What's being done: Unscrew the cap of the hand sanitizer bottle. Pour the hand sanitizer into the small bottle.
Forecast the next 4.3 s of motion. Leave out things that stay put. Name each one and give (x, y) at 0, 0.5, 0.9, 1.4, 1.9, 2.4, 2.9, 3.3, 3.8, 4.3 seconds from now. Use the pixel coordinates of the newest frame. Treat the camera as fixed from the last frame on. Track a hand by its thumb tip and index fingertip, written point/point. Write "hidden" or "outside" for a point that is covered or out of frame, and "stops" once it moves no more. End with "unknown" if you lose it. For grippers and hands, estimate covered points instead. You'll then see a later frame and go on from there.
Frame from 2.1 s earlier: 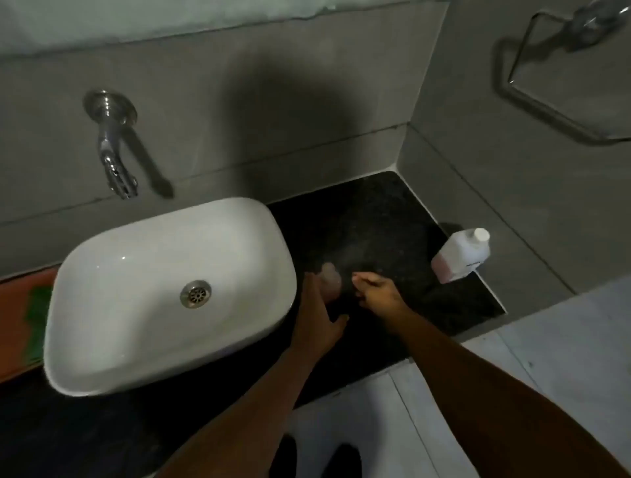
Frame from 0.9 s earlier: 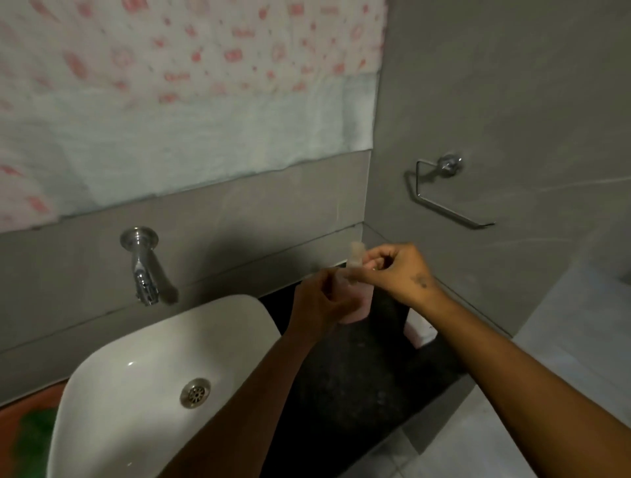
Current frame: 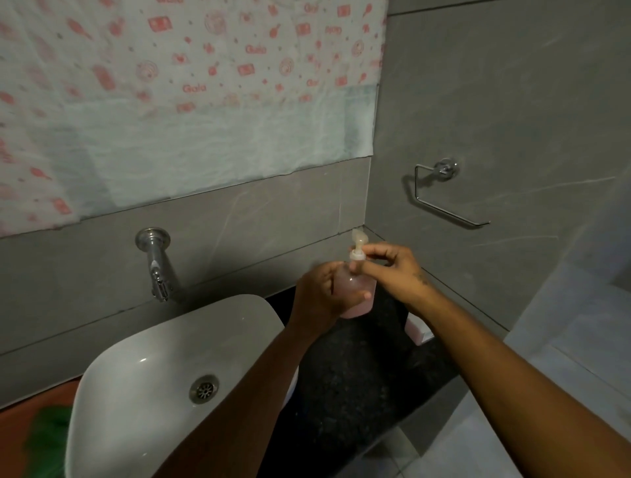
small pink dispenser bottle: (355, 291) (356, 293) (355, 296) (354, 299) (351, 297) (346, 301) (343, 314) (336, 357) (331, 366) (334, 364)
pump top with tube: (358, 252) (358, 258) (358, 261) (356, 264) (354, 262) (365, 232) (379, 224) (364, 322) (357, 346) (370, 355)
left hand: (370, 290)/(349, 274) (372, 296)/(355, 276) (369, 298)/(350, 279) (365, 300)/(347, 279) (366, 301)/(345, 281) (358, 311)/(343, 287) (350, 326)/(339, 300) (345, 362)/(335, 349) (338, 377)/(326, 355) (362, 356)/(338, 326)
right hand: (351, 266)/(353, 253) (352, 271)/(352, 263) (351, 275)/(356, 263) (353, 279)/(348, 260) (351, 273)/(351, 261) (364, 240)/(367, 227) (380, 227)/(384, 222) (361, 321)/(365, 323) (356, 353)/(359, 351) (402, 340)/(407, 338)

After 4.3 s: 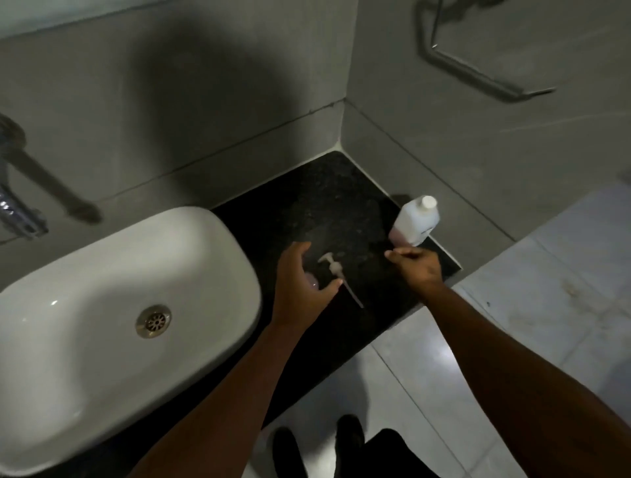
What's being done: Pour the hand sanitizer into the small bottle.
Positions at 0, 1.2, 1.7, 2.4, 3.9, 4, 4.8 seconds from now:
white rectangular sanitizer bottle: (414, 224) (427, 196) (423, 168) (432, 183) (391, 225) stops
small white screw cap: (428, 203) (441, 150) (450, 94) (458, 103) (419, 255) (417, 257) (415, 260)
left hand: (338, 282)/(308, 248) (440, 204)/(419, 172) (432, 176)/(416, 134) (449, 190)/(427, 144) (401, 239)/(381, 215) (397, 240)/(379, 217) (329, 308)/(286, 261)
right hand: (387, 256)/(392, 253) (465, 137)/(465, 163) (453, 114)/(423, 96) (439, 118)/(436, 68) (411, 262)/(415, 256) (411, 263)/(414, 257) (396, 241)/(392, 197)

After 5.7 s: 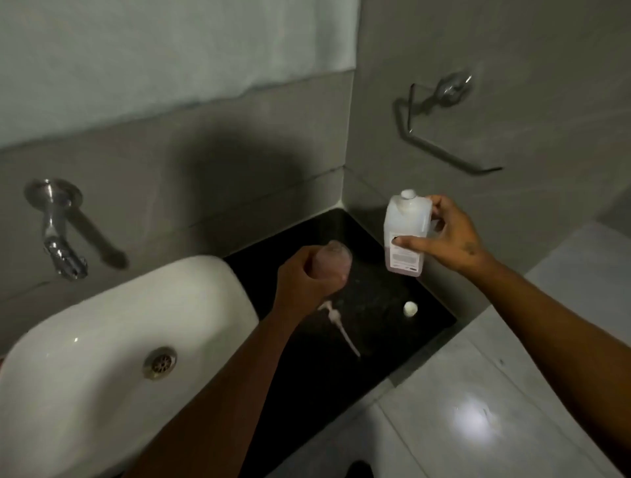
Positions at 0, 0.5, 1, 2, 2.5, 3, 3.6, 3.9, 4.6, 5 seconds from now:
small pink dispenser bottle: (331, 264) (367, 208) (374, 211) (371, 215) (370, 216) (369, 218) (369, 219) (369, 218) (363, 220) (361, 219)
white rectangular sanitizer bottle: (407, 234) (436, 159) (430, 163) (427, 163) (428, 163) (428, 163) (430, 160) (431, 159) (426, 158) (423, 157)
left hand: (345, 281)/(329, 256) (371, 221)/(364, 193) (380, 223)/(373, 192) (380, 226)/(373, 197) (380, 224)/(372, 196) (379, 227)/(373, 199) (378, 227)/(371, 201) (378, 225)/(370, 199) (375, 229)/(366, 200) (371, 228)/(363, 200)
right hand: (398, 242)/(420, 206) (422, 193)/(434, 129) (429, 194)/(428, 127) (426, 189)/(423, 133) (427, 185)/(424, 129) (431, 189)/(427, 130) (432, 182)/(427, 130) (432, 183)/(428, 128) (428, 183)/(422, 126) (428, 182)/(420, 124)

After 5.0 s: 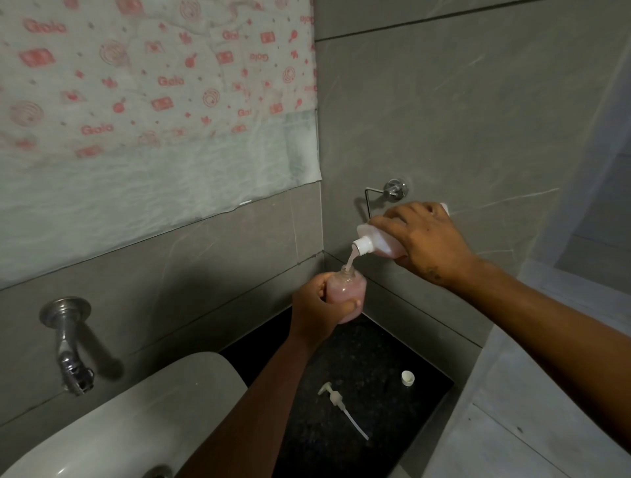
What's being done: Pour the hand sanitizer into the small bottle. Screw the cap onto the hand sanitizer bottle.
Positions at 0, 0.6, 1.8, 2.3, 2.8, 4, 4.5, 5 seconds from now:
small pink dispenser bottle: (345, 295) (345, 297) (343, 298) (344, 297) (345, 296) (319, 342) (320, 385) (315, 403)
white rectangular sanitizer bottle: (384, 241) (385, 241) (383, 240) (379, 246) (379, 249) (374, 349) stops
left hand: (355, 302)/(344, 279) (355, 304)/(346, 281) (355, 307)/(344, 283) (354, 304)/(343, 281) (355, 303)/(342, 282) (333, 355)/(314, 330) (334, 399)/(314, 373) (327, 413)/(305, 391)
right hand: (392, 259)/(376, 219) (393, 260)/(377, 219) (391, 259)/(375, 219) (389, 265)/(371, 225) (386, 267)/(371, 229) (388, 359)/(376, 331) (378, 384)/(384, 365) (330, 394)/(337, 396)

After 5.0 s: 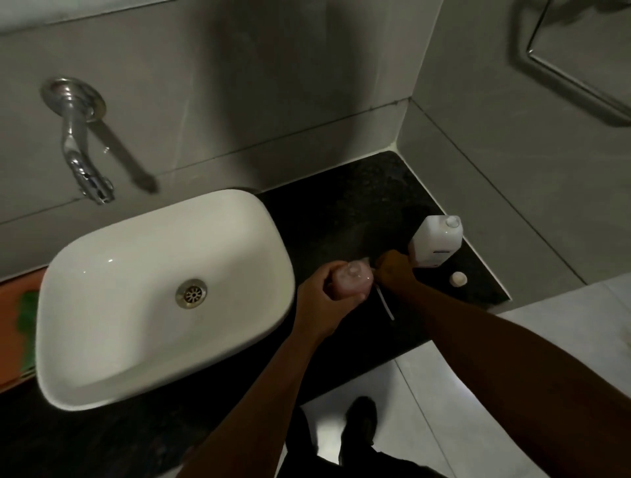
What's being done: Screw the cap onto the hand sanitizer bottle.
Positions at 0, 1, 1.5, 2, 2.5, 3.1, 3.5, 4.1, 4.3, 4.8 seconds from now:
small pink dispenser bottle: (352, 280) (419, 238) (419, 232) (428, 241) (426, 238) (425, 231) (421, 229) (422, 224) stops
pump top with tube: (378, 286) (561, 120) (504, 220) (519, 226) (502, 206) (498, 196) (496, 186) (483, 178) (481, 180) (473, 178)
left hand: (364, 294)/(344, 264) (422, 253)/(428, 210) (429, 244)/(415, 195) (443, 250)/(423, 196) (439, 245)/(431, 195) (442, 238)/(427, 186) (430, 233)/(422, 184) (433, 230)/(429, 178) stops
right hand: (367, 271)/(375, 274) (465, 157)/(479, 109) (439, 211)/(438, 168) (436, 208)/(446, 169) (442, 192)/(431, 179) (430, 195)/(433, 164) (424, 191)/(440, 153) (429, 183)/(431, 163) (420, 188)/(438, 166) (420, 188)/(423, 173)

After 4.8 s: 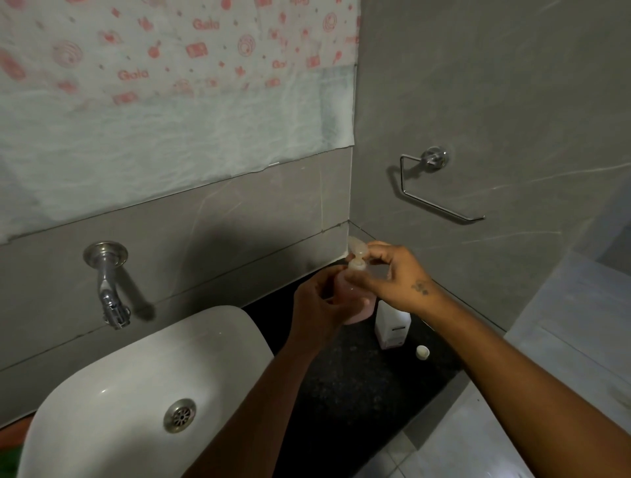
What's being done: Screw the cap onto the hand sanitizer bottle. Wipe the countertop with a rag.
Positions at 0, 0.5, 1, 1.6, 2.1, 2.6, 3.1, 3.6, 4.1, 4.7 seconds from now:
small pink dispenser bottle: (355, 298) (355, 297) (355, 299) (346, 325) (321, 376) (311, 382) (311, 382) (311, 382) (311, 382) hidden
pump top with tube: (357, 262) (357, 261) (356, 261) (347, 299) (325, 360) (310, 369) stops
white rectangular sanitizer bottle: (392, 325) (392, 325) (392, 325) (392, 325) (392, 325) (392, 325) (392, 325) (392, 325) (395, 316) (414, 292)
small white screw cap: (422, 352) (422, 352) (422, 352) (422, 352) (422, 352) (422, 352) (422, 352) (422, 352) (425, 346) (424, 247)
left hand: (363, 299)/(352, 269) (364, 299)/(352, 269) (361, 300)/(349, 270) (356, 336)/(340, 305) (333, 379)/(322, 360) (318, 393)/(299, 371) (314, 400)/(287, 375) (404, 358)/(376, 330) (400, 331)/(382, 307) (422, 302)/(403, 276)
right hand: (347, 274)/(348, 266) (349, 273)/(347, 259) (346, 276)/(350, 265) (357, 301)/(342, 321) (330, 358)/(321, 369) (321, 370)/(314, 371) (327, 369)/(324, 366) (423, 358)/(430, 341) (419, 346)/(424, 342) (426, 255)/(416, 236)

